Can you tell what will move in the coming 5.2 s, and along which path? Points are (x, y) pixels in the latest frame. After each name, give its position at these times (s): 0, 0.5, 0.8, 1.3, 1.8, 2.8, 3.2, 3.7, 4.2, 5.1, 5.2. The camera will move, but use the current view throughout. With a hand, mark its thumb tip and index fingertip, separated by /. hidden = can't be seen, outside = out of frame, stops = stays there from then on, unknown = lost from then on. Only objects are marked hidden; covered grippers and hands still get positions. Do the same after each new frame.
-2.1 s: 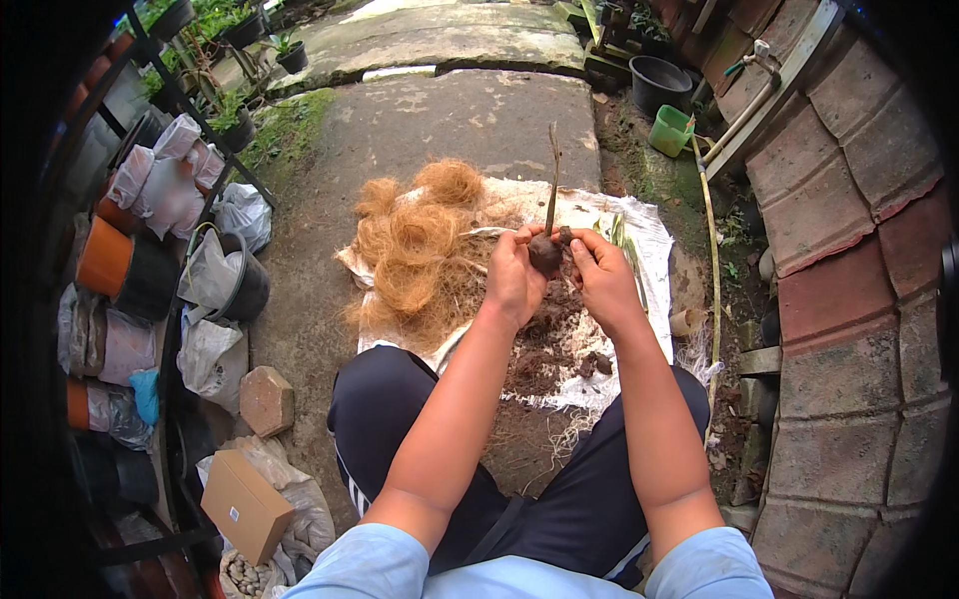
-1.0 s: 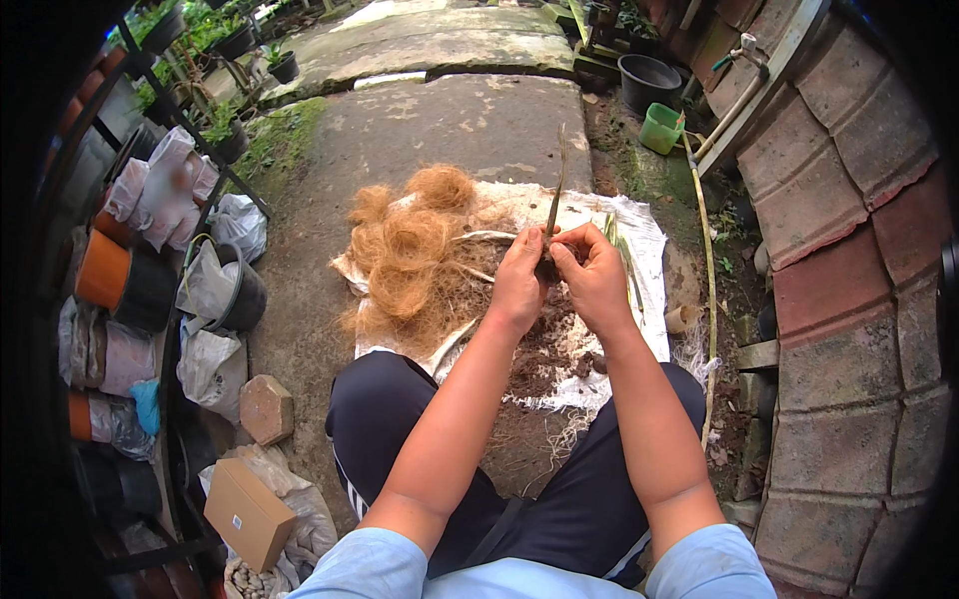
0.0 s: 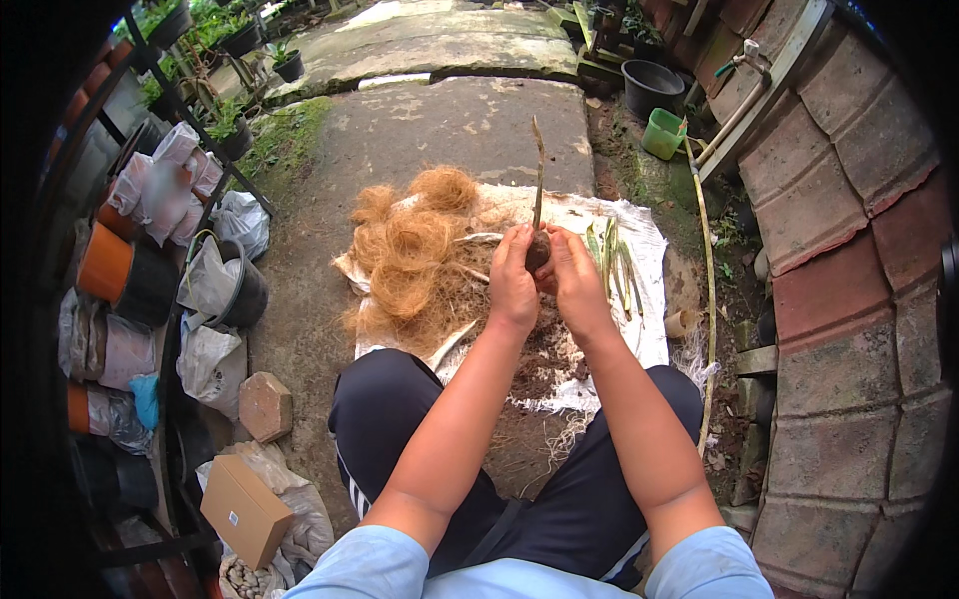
plant cutting with soil ball: (536, 246) (537, 243) (539, 240) (550, 239) (537, 240) (556, 241) (552, 238) (540, 239) (544, 240) (512, 253) (514, 253)
left hand: (520, 229)/(539, 229) (511, 228)/(538, 223) (512, 227)/(545, 219) (533, 223)/(554, 220) (518, 230)/(541, 223) (538, 234)/(559, 221) (533, 231)/(554, 218) (526, 231)/(545, 219) (530, 229)/(546, 218) (510, 235)/(513, 226) (511, 235)/(515, 226)
right hand: (558, 236)/(546, 233) (536, 236)/(535, 221) (549, 228)/(540, 220) (548, 235)/(544, 218) (542, 237)/(534, 222) (550, 234)/(545, 224) (539, 247)/(552, 217) (545, 242)/(540, 215) (555, 236)/(541, 212) (555, 314)/(552, 318) (557, 321)/(553, 324)

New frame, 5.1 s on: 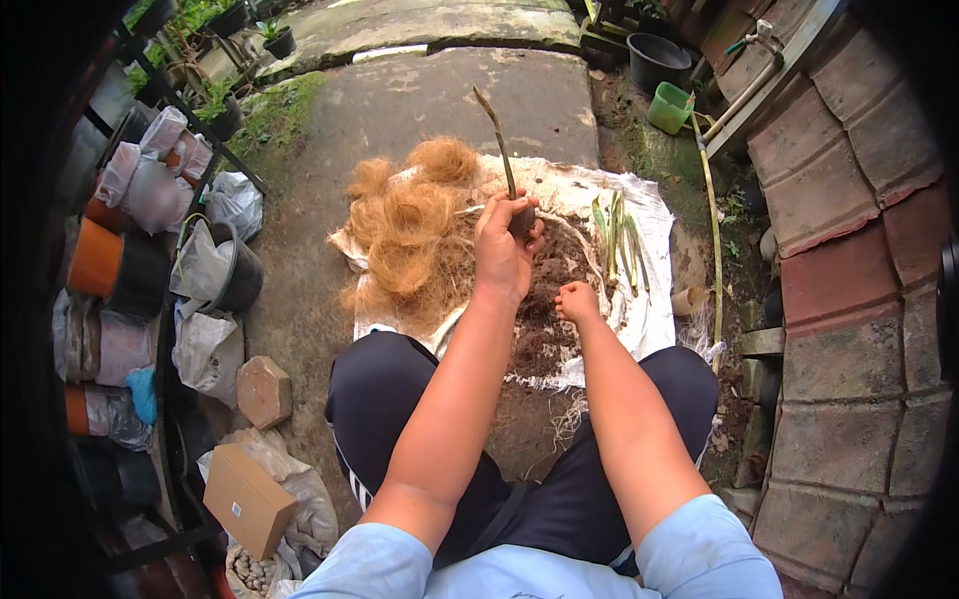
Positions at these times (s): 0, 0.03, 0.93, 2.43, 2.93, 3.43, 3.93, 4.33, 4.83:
plant cutting with soil ball: (520, 220) (522, 221) (520, 219) (519, 235) (539, 235) (544, 227) (535, 232) (539, 234) (568, 219)
left hand: (518, 202)/(522, 192) (519, 201)/(523, 191) (519, 198)/(519, 191) (504, 202)/(528, 212) (507, 202)/(545, 209) (511, 200)/(558, 204) (510, 199)/(542, 215) (514, 187)/(547, 218) (498, 177)/(581, 196)
right hand: (559, 285)/(556, 288) (561, 292)/(557, 295) (527, 319)/(550, 304) (582, 240)/(580, 231) (579, 224)/(573, 217) (549, 236)/(544, 221) (568, 225)/(564, 218) (573, 217)/(557, 216) (539, 218)/(550, 208)

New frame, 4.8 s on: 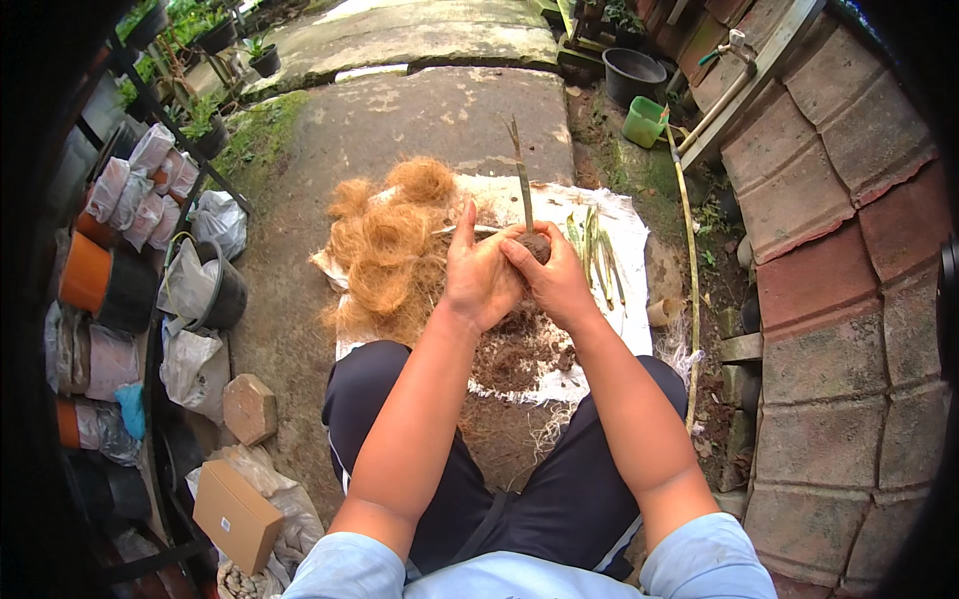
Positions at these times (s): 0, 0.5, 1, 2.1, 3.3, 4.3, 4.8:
plant cutting with soil ball: (533, 244) (530, 239) (532, 250) (532, 232) (531, 232) (535, 237) (540, 224)
left hand: (466, 206)/(545, 222) (480, 211)/(536, 215) (514, 225)/(538, 216) (503, 216)/(534, 208) (511, 228)/(537, 207) (510, 230)/(539, 213) (532, 240)/(540, 201)
right hand: (505, 245)/(518, 234) (517, 227)/(514, 224) (534, 220)/(514, 212) (523, 237)/(516, 211) (528, 237)/(519, 212) (523, 263)/(524, 207) (535, 246)/(535, 188)

